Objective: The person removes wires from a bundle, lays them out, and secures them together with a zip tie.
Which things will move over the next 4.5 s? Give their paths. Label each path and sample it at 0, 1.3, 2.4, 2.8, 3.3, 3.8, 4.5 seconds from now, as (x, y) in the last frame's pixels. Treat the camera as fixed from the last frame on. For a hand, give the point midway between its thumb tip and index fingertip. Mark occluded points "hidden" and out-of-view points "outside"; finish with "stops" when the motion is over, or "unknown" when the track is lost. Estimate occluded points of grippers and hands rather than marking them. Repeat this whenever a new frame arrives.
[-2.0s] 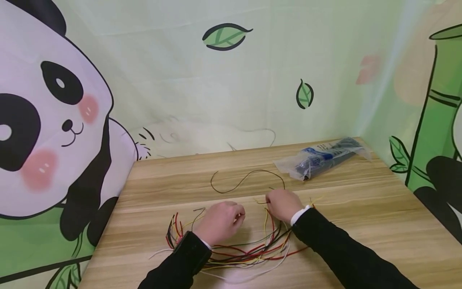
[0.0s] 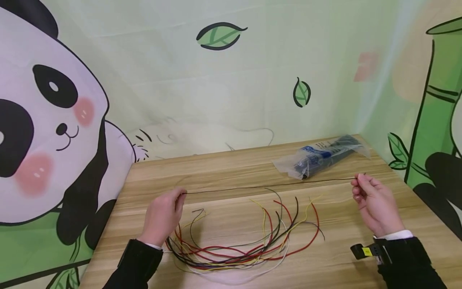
thin black wire: (263, 186) (251, 255) hidden hidden hidden hidden hidden
left hand: (188, 191) (184, 234) (184, 236) (186, 232) (221, 232) (228, 235) (225, 234)
right hand: (344, 174) (296, 185) (292, 191) (295, 187) (297, 177) (296, 178) (295, 174)

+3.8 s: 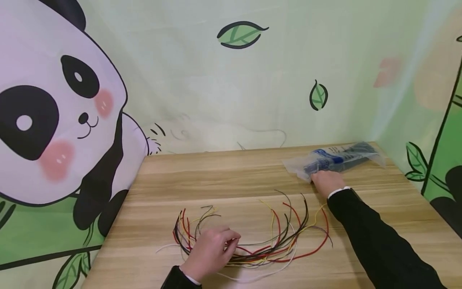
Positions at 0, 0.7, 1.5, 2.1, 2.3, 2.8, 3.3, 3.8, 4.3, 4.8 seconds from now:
black zip tie: hidden hidden hidden (314, 168) (314, 167) (311, 163) (267, 180) (231, 211) (233, 215) (243, 222)
left hand: (236, 233) (234, 231) (233, 232) (233, 232) (233, 233) (233, 232) (235, 214) (223, 199) (225, 194) (253, 216)
right hand: (307, 181) (306, 177) (302, 178) (309, 161) (311, 156) (312, 143) (309, 147) (274, 184) (259, 213) (255, 211)

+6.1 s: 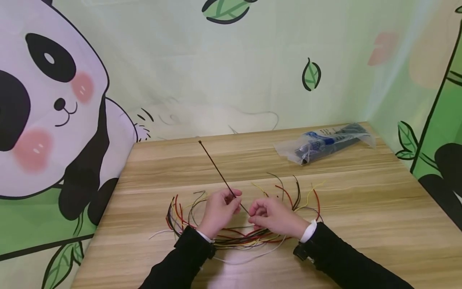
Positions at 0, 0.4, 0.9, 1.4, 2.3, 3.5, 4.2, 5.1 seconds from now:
black zip tie: (226, 183) (229, 180) (232, 179) (241, 189) (246, 205) (248, 209) (249, 211) (254, 221)
left hand: (238, 193) (236, 191) (236, 191) (243, 200) (245, 210) (248, 212) (248, 212) (251, 215)
right hand: (247, 212) (262, 223) (269, 256) (267, 255) (264, 245) (262, 237) (262, 230) (256, 228)

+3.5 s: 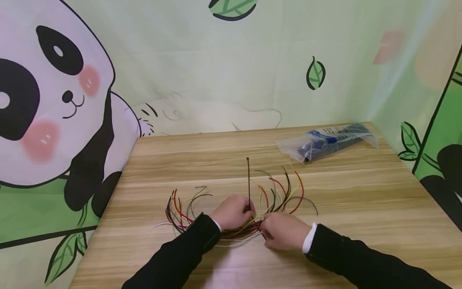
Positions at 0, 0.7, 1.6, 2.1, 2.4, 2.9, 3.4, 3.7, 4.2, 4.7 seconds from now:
black zip tie: (250, 206) (251, 207) (256, 217) (258, 224) (261, 227) (266, 231) stops
left hand: (250, 209) (250, 208) (252, 211) (253, 194) (252, 191) (253, 200) (250, 203) (252, 206) (252, 193) (249, 189)
right hand: (264, 233) (263, 226) (258, 224) (256, 217) (255, 209) (254, 207) (253, 207) (255, 199) (250, 201) (250, 199)

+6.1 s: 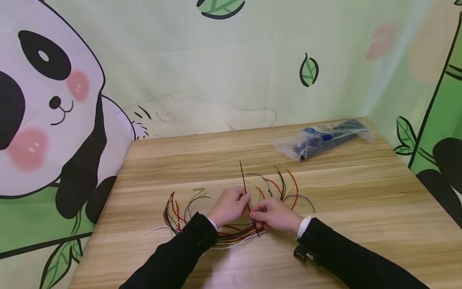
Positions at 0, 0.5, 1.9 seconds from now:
black zip tie: (249, 208) (246, 202) (243, 191)
left hand: (245, 195) (242, 189) (237, 172)

